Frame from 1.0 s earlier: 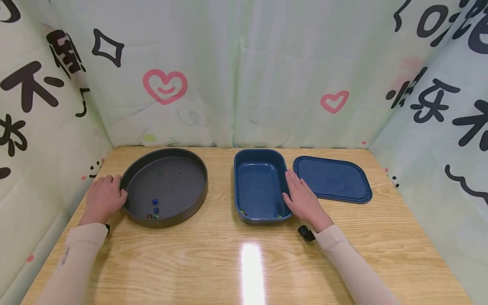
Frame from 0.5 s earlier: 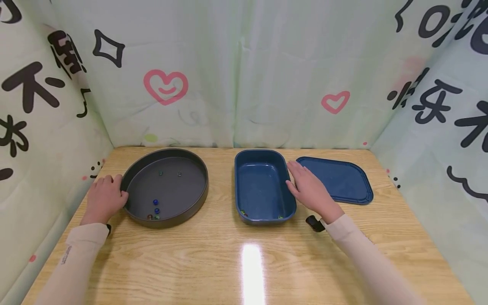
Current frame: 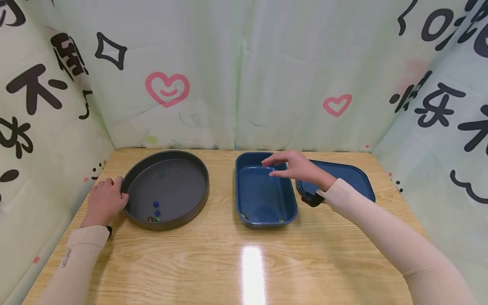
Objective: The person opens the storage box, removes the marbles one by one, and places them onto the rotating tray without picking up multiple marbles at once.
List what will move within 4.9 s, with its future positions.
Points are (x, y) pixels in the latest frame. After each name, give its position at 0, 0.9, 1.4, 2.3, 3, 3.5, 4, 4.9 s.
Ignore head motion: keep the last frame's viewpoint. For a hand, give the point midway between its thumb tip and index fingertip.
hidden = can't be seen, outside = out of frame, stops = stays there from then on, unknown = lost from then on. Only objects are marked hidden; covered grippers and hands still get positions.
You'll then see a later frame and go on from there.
right hand: (272, 170) (251, 202) (250, 211) (251, 217) (258, 219) (259, 222) (256, 223) (254, 210)

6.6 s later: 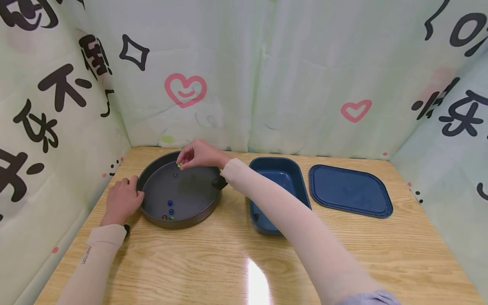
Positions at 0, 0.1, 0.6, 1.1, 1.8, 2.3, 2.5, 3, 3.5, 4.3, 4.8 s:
yellow swirl glass marble: (180, 165) (175, 168) (172, 176) (176, 181) (180, 183) (173, 196) stops
right hand: (188, 167) (184, 170) (182, 176) (185, 182) (190, 187) (189, 184) (188, 181) (187, 170) (203, 168) (257, 196) (259, 204)

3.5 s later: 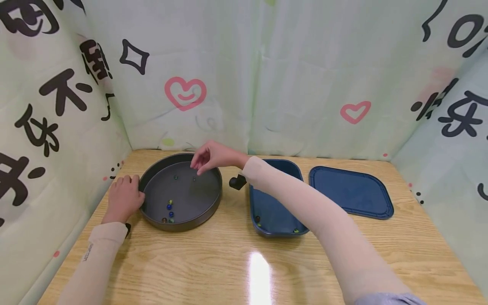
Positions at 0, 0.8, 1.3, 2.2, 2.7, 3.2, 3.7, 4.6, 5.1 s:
dark red glass marble: (258, 219) (258, 219) (258, 219) (258, 219) (257, 220) (257, 218) (260, 211) (246, 170) (220, 155)
right hand: (202, 170) (257, 198) (259, 206) (263, 218) (263, 220) (263, 217) (265, 211) (253, 171) (227, 157)

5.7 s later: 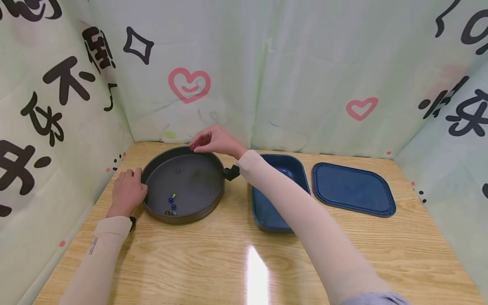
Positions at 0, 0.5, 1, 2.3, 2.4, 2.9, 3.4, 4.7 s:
dark red glass marble: (192, 148) (182, 158) (176, 172) (180, 184) stops
right hand: (201, 150) (190, 158) (182, 173) (187, 179) (187, 177) (182, 165) (224, 173) (270, 223)

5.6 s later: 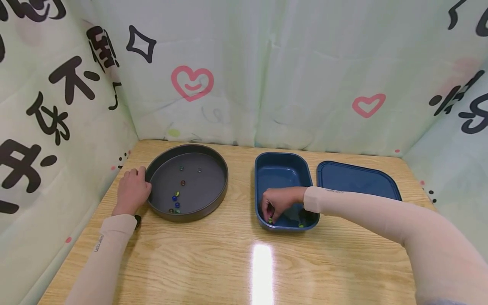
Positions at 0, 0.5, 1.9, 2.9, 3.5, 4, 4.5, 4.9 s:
yellow-green glass marble: (270, 220) (270, 207) (212, 159) (186, 169) (184, 180) (187, 184) (172, 191) (172, 191)
right hand: (275, 221) (274, 208) (223, 159) (198, 169) (198, 180) (201, 185) (199, 178) (205, 173)

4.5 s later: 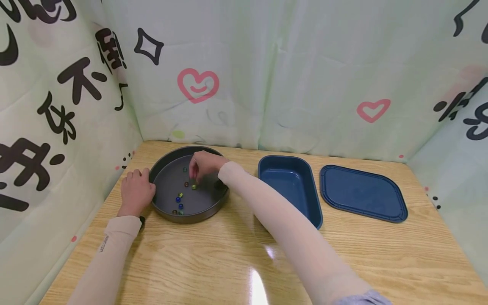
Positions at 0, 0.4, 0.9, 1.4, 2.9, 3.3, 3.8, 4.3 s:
yellow-green glass marble: (304, 229) (304, 229) (304, 229) (304, 229) (304, 229) (303, 228) (302, 227) (295, 215)
right hand: (203, 180) (208, 174) (235, 189) (272, 196) (307, 226) (308, 228) (307, 226) (300, 214)

